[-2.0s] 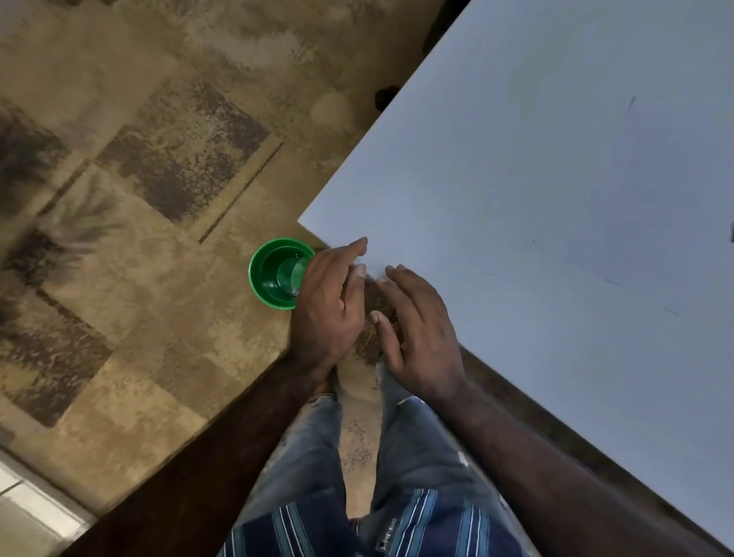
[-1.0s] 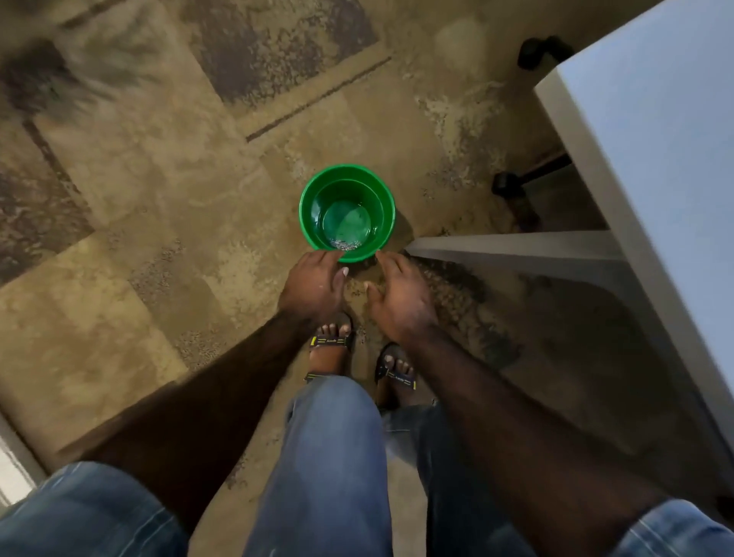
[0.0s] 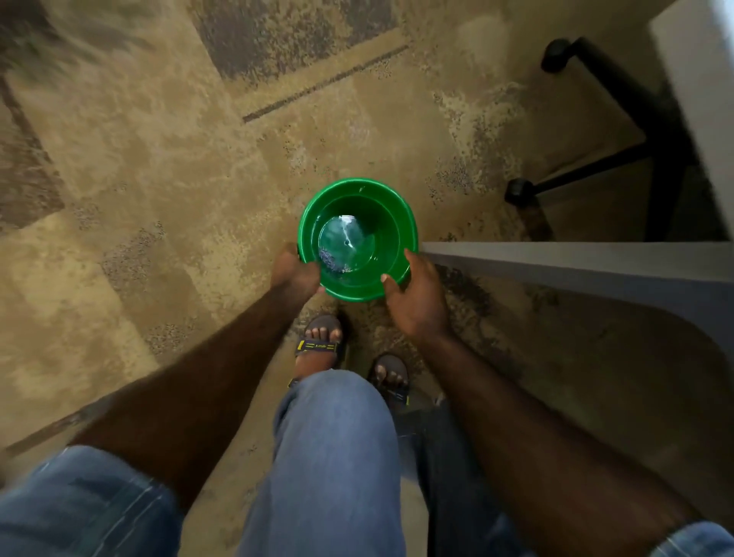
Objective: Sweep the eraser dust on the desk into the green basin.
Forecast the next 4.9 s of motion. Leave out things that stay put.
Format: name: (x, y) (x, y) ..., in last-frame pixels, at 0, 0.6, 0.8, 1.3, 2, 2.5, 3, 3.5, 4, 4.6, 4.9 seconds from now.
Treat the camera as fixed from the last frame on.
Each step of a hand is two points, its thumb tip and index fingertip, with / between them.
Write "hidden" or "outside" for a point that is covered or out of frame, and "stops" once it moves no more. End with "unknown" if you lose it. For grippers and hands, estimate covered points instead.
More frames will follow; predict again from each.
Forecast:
green plastic basin: (358, 240) (404, 366) (442, 387) (515, 405) (603, 454) (619, 466) (598, 460) (606, 455) (606, 455) (624, 458) (607, 441)
left hand: (319, 265)/(313, 255) (311, 364)/(323, 351) (345, 366)/(347, 350) (416, 356)/(427, 354) (493, 391)/(520, 395) (501, 394)/(552, 412) (492, 400)/(516, 399) (498, 394)/(531, 398) (498, 394)/(528, 401) (507, 390)/(557, 404) (503, 381)/(531, 382)
right hand: (385, 279)/(406, 252) (478, 403)/(499, 336) (520, 431)/(548, 368) outside outside outside outside outside outside outside outside

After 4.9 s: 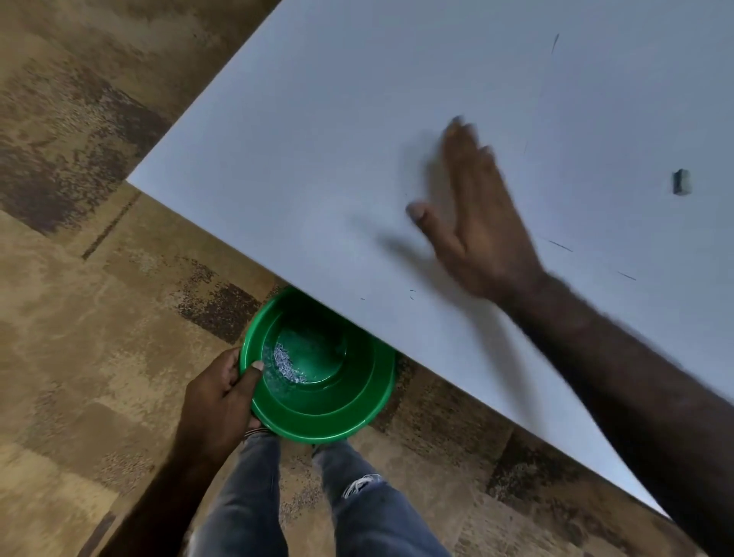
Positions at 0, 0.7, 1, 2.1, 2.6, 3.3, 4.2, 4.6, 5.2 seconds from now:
green plastic basin: (318, 364) (320, 361) (318, 367) (323, 371) (324, 375) (325, 382) (323, 377) (327, 379) (317, 374)
left hand: (254, 364)/(266, 356) (257, 362)/(268, 351) (255, 367)/(267, 358) (261, 369)/(272, 364) (260, 375)/(271, 370) (261, 383)/(273, 376) (261, 377)/(273, 372) (265, 376)/(276, 371) (254, 373)/(264, 367)
right hand: (411, 201)/(457, 135) (401, 207)/(447, 139) (332, 369)/(336, 260) (342, 346)/(325, 324) (395, 257)/(444, 188) (355, 324)/(387, 228) (333, 366)/(334, 264) (346, 256)/(375, 163) (399, 244)/(443, 169)

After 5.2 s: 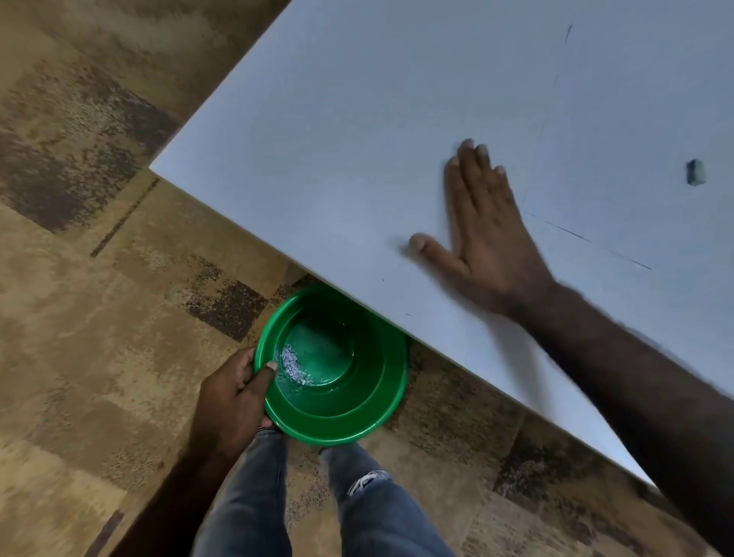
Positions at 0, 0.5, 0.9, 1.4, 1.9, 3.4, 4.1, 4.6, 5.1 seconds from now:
green plastic basin: (331, 364) (329, 359) (332, 362) (330, 361) (325, 359) (320, 356) (314, 354) stops
left hand: (269, 363)/(280, 357) (267, 358)/(276, 350) (269, 359)/(279, 353) (269, 361)/(279, 356) (263, 359)/(273, 356) (255, 356)/(268, 356) (249, 356)/(259, 353) stops
right hand: (418, 230)/(460, 157) (397, 277)/(431, 193) (347, 415)/(356, 290) (403, 183)/(451, 120) (340, 403)/(329, 313) (312, 442)/(289, 334) (302, 420)/(279, 353) (339, 301)/(384, 219) (330, 403)/(327, 330)

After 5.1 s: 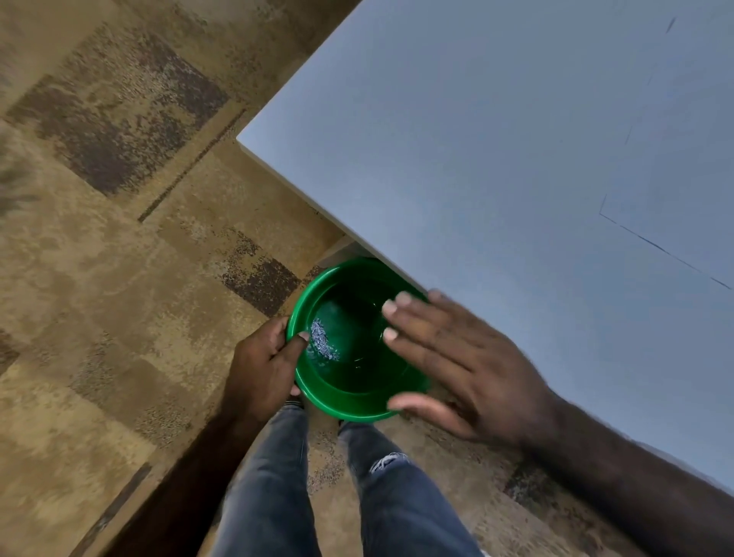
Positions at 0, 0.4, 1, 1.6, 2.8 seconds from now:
green plastic basin: (361, 340) (363, 340) (317, 349) (250, 325) (263, 291)
left hand: (301, 333)/(309, 331) (301, 334)/(310, 334) (257, 350)/(265, 347) (196, 332)/(200, 329) (239, 304)/(228, 298)
right hand: (392, 389)/(395, 317) (370, 415)/(363, 351) (368, 353)/(368, 318) (302, 310)/(302, 292) (281, 286)/(293, 267)

